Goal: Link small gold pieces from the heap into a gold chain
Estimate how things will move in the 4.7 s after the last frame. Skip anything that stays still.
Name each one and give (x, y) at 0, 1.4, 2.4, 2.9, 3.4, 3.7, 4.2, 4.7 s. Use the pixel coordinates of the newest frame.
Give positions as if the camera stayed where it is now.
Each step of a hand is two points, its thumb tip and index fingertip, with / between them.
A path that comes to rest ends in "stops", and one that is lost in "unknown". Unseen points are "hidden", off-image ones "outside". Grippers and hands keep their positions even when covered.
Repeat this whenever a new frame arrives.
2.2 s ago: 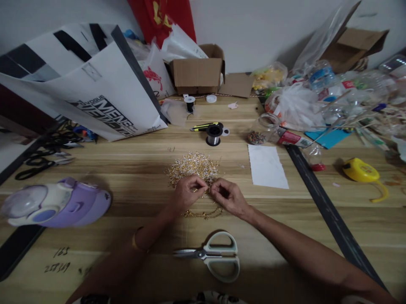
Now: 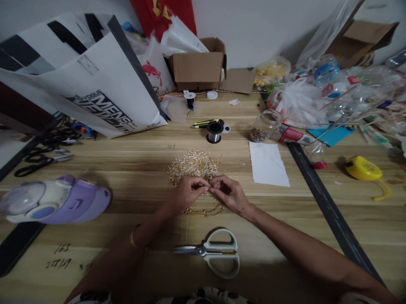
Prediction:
thin strand with gold beads: (209, 187) (210, 186) (214, 189) (217, 192) (220, 195) stops
left hand: (208, 189)/(209, 190) (208, 191)/(213, 191) (214, 199)/(215, 202) (220, 198)/(219, 194) (219, 196)/(215, 196) (218, 197)/(214, 198) (215, 196)/(212, 199) (214, 195)/(212, 197)
right hand: (211, 191)/(211, 186) (212, 189)/(212, 187) (217, 183)/(218, 185) (216, 190)/(218, 190) (223, 181)/(221, 181) (238, 173)/(234, 173) (232, 184)/(231, 187) (234, 186)/(237, 190)

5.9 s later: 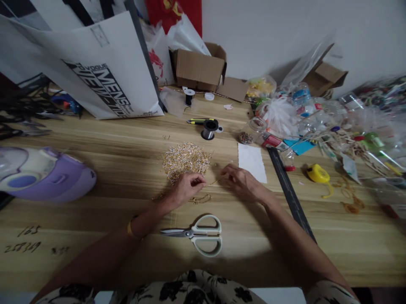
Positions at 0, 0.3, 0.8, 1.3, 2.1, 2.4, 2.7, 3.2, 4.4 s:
left hand: (203, 184)/(205, 186) (205, 184)/(207, 186) (205, 184)/(207, 186) (207, 184)/(208, 188) (212, 195)/(212, 197) (211, 194)/(210, 197) (209, 188)/(210, 191) stops
right hand: (224, 180)/(221, 179) (206, 188)/(205, 182) (210, 186)/(211, 188) (209, 187)/(211, 187) (216, 188)/(217, 189) (216, 188)/(217, 189) (215, 189)/(216, 191) (214, 190)/(215, 193) (211, 192)/(211, 191)

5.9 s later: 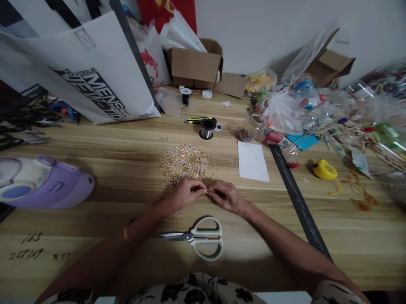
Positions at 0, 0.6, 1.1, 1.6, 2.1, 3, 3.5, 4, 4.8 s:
thin strand with gold beads: (207, 192) (208, 190) (209, 188) (209, 186) (209, 187) (208, 187) (208, 182) stops
right hand: (210, 194)/(208, 196) (211, 194)/(210, 194) (211, 193)/(209, 192) (211, 190)/(210, 192) (211, 191)/(210, 193) (212, 191)/(209, 189) (229, 167)/(225, 166) (222, 167)/(220, 169) (219, 169)/(218, 169)

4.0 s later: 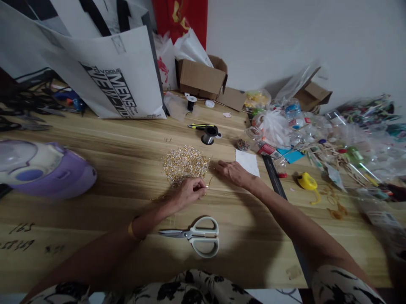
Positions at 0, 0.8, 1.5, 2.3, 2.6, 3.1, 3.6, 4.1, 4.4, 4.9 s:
left hand: (207, 191)/(204, 193) (206, 190)/(204, 192) (206, 190)/(203, 192) (206, 189)/(203, 192) (206, 190)/(204, 192) (207, 189)/(204, 191) (212, 186)/(208, 187) (212, 185)/(206, 187) (212, 184)/(206, 186) (209, 181)/(205, 183)
right hand: (222, 171)/(220, 172) (219, 173)/(218, 173) (220, 174)/(220, 175) (225, 175)/(225, 178) (226, 176)/(228, 181) (223, 180)/(221, 184) (215, 181)/(213, 184) (212, 185)/(204, 179) (212, 184)/(210, 188) (220, 181)/(219, 185)

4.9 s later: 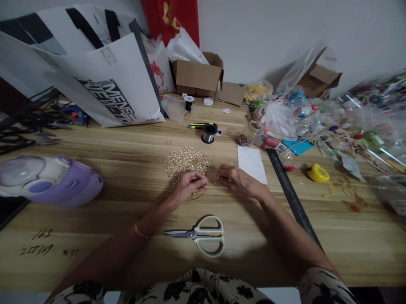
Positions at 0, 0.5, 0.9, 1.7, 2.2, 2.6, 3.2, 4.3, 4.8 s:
right hand: (220, 180)/(220, 184) (221, 180)/(219, 184) (217, 180)/(215, 184) (221, 174)/(219, 176) (221, 172)/(221, 174) (222, 179)/(222, 182) (225, 182)/(224, 183) (213, 181)/(212, 179) (213, 182)/(212, 184)

